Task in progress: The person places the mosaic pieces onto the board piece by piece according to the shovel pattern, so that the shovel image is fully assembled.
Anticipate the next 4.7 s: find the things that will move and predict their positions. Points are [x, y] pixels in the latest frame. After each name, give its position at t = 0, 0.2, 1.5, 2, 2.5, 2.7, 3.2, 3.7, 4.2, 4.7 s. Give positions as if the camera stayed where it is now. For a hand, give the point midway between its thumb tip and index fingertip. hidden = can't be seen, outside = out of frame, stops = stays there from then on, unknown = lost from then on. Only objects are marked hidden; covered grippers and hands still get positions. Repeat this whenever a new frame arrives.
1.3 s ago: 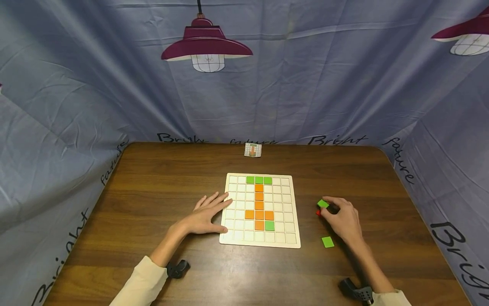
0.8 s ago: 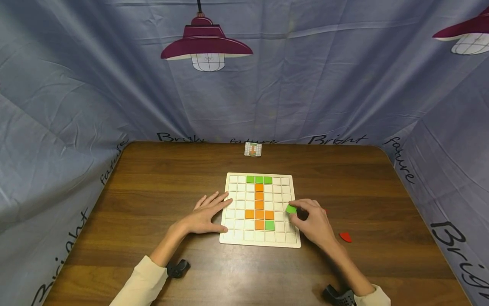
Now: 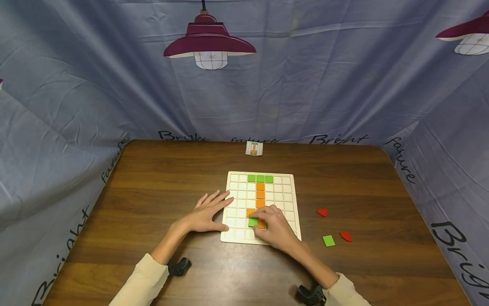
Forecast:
green square tile: [329, 241] [329, 241] [329, 241] [329, 241] [329, 241] [329, 240] [330, 241] [327, 238] [299, 232] [268, 234]
right hand: [257, 224] [256, 224] [273, 217] [312, 218] [332, 230] [333, 237] [334, 245] [332, 241] [305, 235] [272, 236]

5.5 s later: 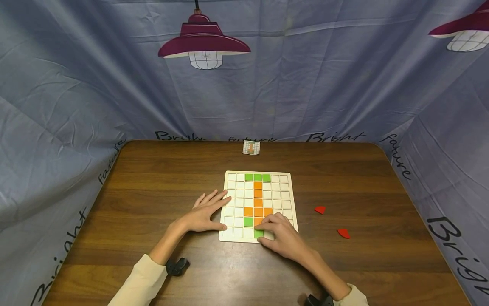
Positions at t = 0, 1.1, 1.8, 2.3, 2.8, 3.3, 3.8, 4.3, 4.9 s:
red quarter-circle tile: [343, 233] [343, 233] [343, 233] [344, 233] [342, 233] [334, 229] [301, 223] [275, 227] [269, 232]
right hand: [261, 235] [285, 231] [349, 239] [352, 240] [346, 235] [338, 232] [305, 226] [278, 230] [274, 234]

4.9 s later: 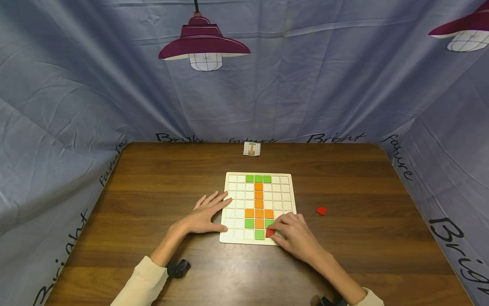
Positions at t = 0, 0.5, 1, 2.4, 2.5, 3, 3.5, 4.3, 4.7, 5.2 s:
red quarter-circle tile: [322, 211] [322, 211] [322, 211] [311, 207] [309, 207] [297, 206] [263, 219] [247, 229] stops
right hand: [274, 235] [274, 236] [280, 234] [317, 211] [315, 210] [303, 208] [269, 221] [251, 231] stops

